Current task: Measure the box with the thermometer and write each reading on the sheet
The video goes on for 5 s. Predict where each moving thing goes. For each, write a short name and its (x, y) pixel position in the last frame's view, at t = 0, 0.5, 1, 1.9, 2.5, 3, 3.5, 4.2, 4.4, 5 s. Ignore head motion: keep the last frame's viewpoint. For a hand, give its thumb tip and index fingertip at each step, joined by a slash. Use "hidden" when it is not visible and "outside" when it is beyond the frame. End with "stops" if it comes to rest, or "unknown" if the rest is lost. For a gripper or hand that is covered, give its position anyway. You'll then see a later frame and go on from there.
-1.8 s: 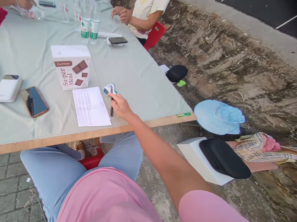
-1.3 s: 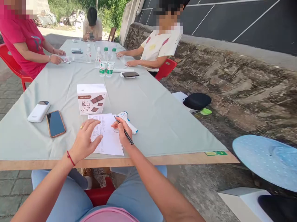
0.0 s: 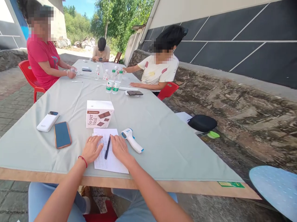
white Super Meal box: (99, 115) (99, 115) (99, 113) (94, 124) (94, 124) (94, 124) (94, 124) (94, 121) (94, 121) (97, 123)
white and blue infrared thermometer: (132, 140) (126, 132) (114, 134) (117, 137) (100, 143) (101, 143) (118, 144) (151, 147) (153, 146) (133, 142)
left hand: (103, 144)/(105, 138) (102, 141)/(96, 130) (96, 120)/(90, 110) (90, 132)/(83, 122) (92, 134)/(84, 122) (92, 133)/(84, 122) (92, 133)/(84, 123) (91, 128)/(86, 122) (91, 128)/(86, 121) (94, 133)/(87, 127)
right hand: (115, 142)/(110, 136) (123, 135)/(124, 135) (107, 137)/(108, 141) (111, 141)/(111, 144) (95, 145)/(96, 143) (95, 144)/(96, 144) unknown

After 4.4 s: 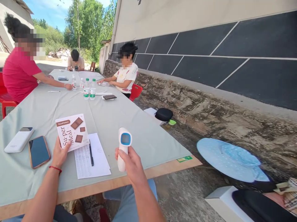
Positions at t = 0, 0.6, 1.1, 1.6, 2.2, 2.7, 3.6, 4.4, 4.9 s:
white and blue infrared thermometer: (123, 146) (112, 145) stops
black pen: (91, 153) (91, 153) (95, 155) (106, 154) (104, 152) (101, 152) stops
left hand: (71, 140)/(65, 134) (75, 145)/(68, 139) (71, 142)/(63, 135) (89, 163)/(88, 157) (90, 165)/(91, 158) stops
right hand: (119, 149)/(117, 152) (98, 150)/(99, 145) (98, 153)/(96, 146) (96, 153)/(97, 151) (96, 156)/(97, 157) stops

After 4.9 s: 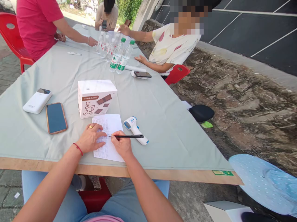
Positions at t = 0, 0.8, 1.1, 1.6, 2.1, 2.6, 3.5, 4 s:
white Super Meal box: (96, 99) (96, 99) (96, 99) (96, 99) (93, 98) (99, 111) stops
white and blue infrared thermometer: (135, 129) (135, 129) (135, 129) (135, 129) (130, 124) (139, 126) (109, 135) (108, 137)
black pen: (127, 136) (129, 136) (127, 136) (127, 140) (120, 137) stops
left hand: (104, 143)/(106, 137) (104, 143)/(106, 137) (103, 143)/(106, 137) (100, 132)/(99, 131) (89, 113)/(80, 99) (89, 120)/(86, 114) (89, 119)/(88, 118) (90, 119)/(89, 117)
right hand: (112, 136)/(112, 138) (113, 136)/(113, 137) (113, 136)/(113, 137) (123, 130)/(118, 125) (128, 129)/(131, 121) (130, 131)/(129, 129) (101, 134)/(100, 136) (101, 135)/(100, 138)

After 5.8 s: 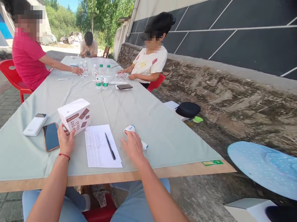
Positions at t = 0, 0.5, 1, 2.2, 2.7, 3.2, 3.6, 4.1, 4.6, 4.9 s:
right hand: (122, 139)/(124, 133) (113, 142)/(108, 136) (109, 146)/(107, 145) (105, 148)/(106, 151) stops

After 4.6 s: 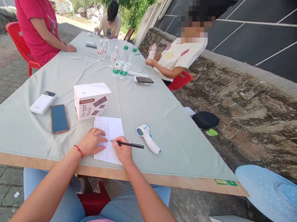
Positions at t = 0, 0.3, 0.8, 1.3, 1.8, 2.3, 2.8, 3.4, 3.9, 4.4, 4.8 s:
white Super Meal box: (91, 101) (91, 101) (91, 101) (89, 101) (88, 99) (99, 115) (100, 116) (100, 116) (99, 115) (96, 114) (82, 102)
white and blue infrared thermometer: (148, 138) (148, 138) (148, 138) (148, 138) (142, 133) (120, 144) (109, 140) (109, 140) (142, 142) (175, 143) (142, 134)
black pen: (128, 144) (128, 144) (131, 145) (122, 140) stops
left hand: (104, 147)/(107, 143) (104, 147)/(107, 143) (104, 147)/(107, 143) (84, 116)/(70, 107) (89, 115)/(78, 105) (91, 123)/(90, 118) (92, 123)/(91, 118) (92, 123)/(90, 117) (93, 123)/(90, 116) (94, 123)/(89, 117) (84, 117)/(70, 107)
right hand: (114, 141)/(114, 143) (114, 141)/(114, 143) (116, 140)/(116, 142) (129, 134)/(121, 127) (139, 137)/(142, 136) (115, 145)/(112, 151) (106, 140)/(101, 141) (104, 140)/(101, 142) (133, 143)/(128, 148) (158, 143)/(149, 143) (140, 140)/(144, 134)

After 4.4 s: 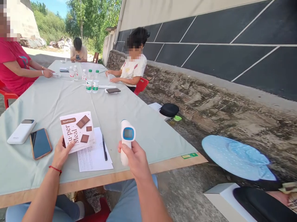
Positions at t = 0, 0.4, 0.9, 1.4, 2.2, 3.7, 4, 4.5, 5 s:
white Super Meal box: (77, 131) (63, 124) (65, 125) stops
white and blue infrared thermometer: (127, 140) (120, 139) (124, 143) stops
left hand: (75, 140)/(71, 135) (66, 137)/(52, 131) (69, 143)/(64, 138) (91, 159)/(93, 156) stops
right hand: (122, 143)/(119, 145) (121, 145)/(123, 138) (106, 144)/(103, 138) (102, 146)/(98, 144) (97, 152)/(98, 156) stops

